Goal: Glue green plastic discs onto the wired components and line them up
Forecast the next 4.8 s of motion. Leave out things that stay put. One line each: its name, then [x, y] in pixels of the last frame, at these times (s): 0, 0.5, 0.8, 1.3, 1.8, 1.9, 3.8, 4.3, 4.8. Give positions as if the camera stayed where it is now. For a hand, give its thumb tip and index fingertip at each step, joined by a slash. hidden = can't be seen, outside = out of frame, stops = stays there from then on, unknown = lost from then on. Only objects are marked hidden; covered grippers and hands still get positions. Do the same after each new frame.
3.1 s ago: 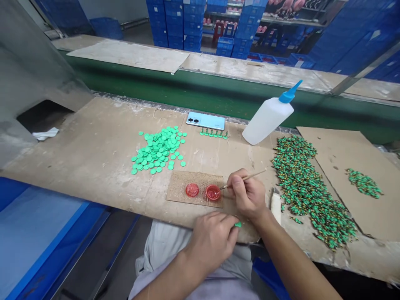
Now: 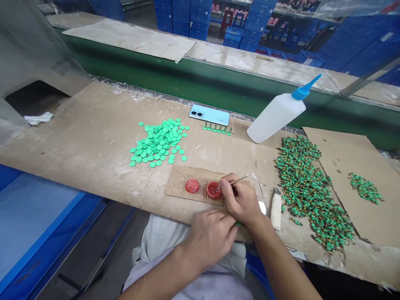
thin wooden glue brush: [233, 182] [317, 225] [294, 238] [278, 235] [276, 234] [277, 234] [275, 223] [283, 229] [292, 235]
right hand: [223, 180]/[222, 195] [307, 217]/[287, 219] [282, 231]/[269, 232] [261, 228]/[255, 231] [260, 227]/[253, 230] [261, 227]/[254, 231] [362, 250]/[341, 238] outside [280, 227]/[257, 215]

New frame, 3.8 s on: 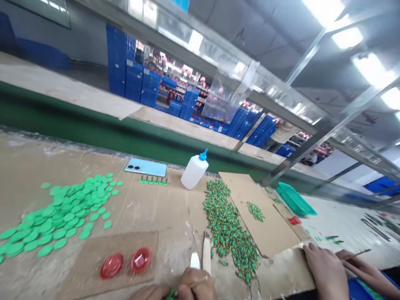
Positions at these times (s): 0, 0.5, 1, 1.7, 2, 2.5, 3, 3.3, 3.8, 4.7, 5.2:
thin wooden glue brush: [197, 283] [204, 286] [212, 289] [194, 299] outside [200, 297] outside [217, 285] [211, 294] [210, 295] [214, 275]
small green and brown component: hidden hidden hidden hidden outside outside outside [172, 288] [178, 287] stops
right hand: [244, 278]/[237, 273] [339, 260]/[320, 261] [200, 284]/[186, 280] outside/[175, 297] outside outside/[182, 292] outside/[206, 285] [217, 290]/[215, 258] [212, 287]/[214, 266] [210, 287]/[211, 271] [210, 282]/[221, 268]

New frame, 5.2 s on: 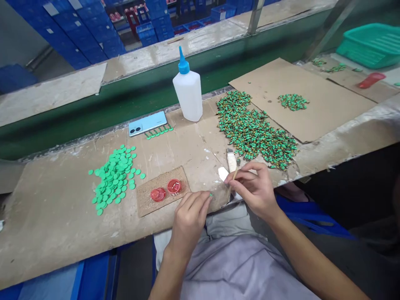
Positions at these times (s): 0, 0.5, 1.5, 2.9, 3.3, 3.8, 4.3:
thin wooden glue brush: [234, 178] [234, 181] [226, 184] [219, 194] [219, 194] [227, 191] [227, 197]
right hand: [232, 183]/[239, 171] [225, 187]/[226, 191] [222, 185]/[221, 186] [209, 198]/[212, 204] [210, 197]/[211, 205] [215, 194]/[214, 200] [213, 199]/[213, 204]

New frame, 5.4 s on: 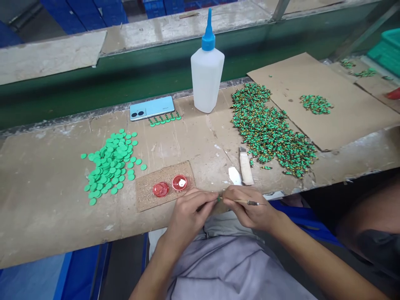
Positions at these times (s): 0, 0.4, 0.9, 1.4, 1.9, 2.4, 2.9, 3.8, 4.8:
thin wooden glue brush: [242, 202] [245, 203] [245, 209] [238, 204] [235, 202] [239, 199] [240, 189] [254, 184] [242, 190]
right hand: [226, 200]/[224, 207] [227, 200]/[227, 207] [225, 204]/[224, 210] [222, 201]/[227, 213] [221, 200]/[225, 209] [221, 197]/[223, 209] [227, 194]/[226, 204] [240, 187]/[235, 195] [230, 192]/[233, 207]

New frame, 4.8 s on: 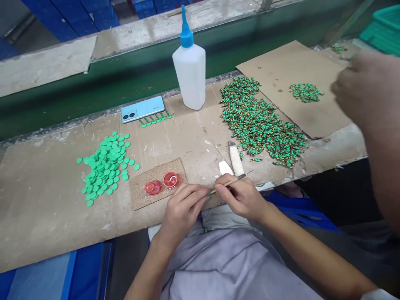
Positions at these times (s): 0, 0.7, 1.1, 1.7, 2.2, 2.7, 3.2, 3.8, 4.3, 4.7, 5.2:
thin wooden glue brush: [229, 183] [228, 180] [228, 182] [226, 188] [225, 198] [220, 199] [225, 182] [229, 178] [224, 189] [226, 185] [227, 184]
right hand: [217, 186]/[221, 200] [217, 185]/[218, 196] [217, 186]/[219, 197] [215, 191]/[215, 200] [211, 196]/[214, 203] [213, 195]/[214, 206] [213, 188]/[217, 199] [217, 183]/[223, 196] [213, 191]/[210, 197] [213, 190]/[212, 200] [213, 189]/[213, 201]

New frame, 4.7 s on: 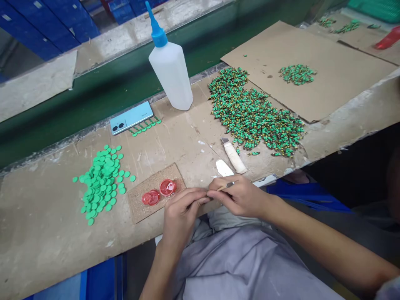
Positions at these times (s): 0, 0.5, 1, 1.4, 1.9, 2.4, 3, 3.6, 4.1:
thin wooden glue brush: [224, 187] [224, 186] [219, 190] [212, 190] [207, 193] [214, 191] [217, 200] [221, 199] [230, 174]
right hand: [210, 194]/[212, 204] [210, 194]/[213, 205] [207, 195]/[207, 204] [206, 197]/[208, 204] [204, 197]/[202, 204] [205, 197]/[209, 206] [206, 200]/[214, 210] [207, 201]/[214, 210] [222, 175]/[222, 184]

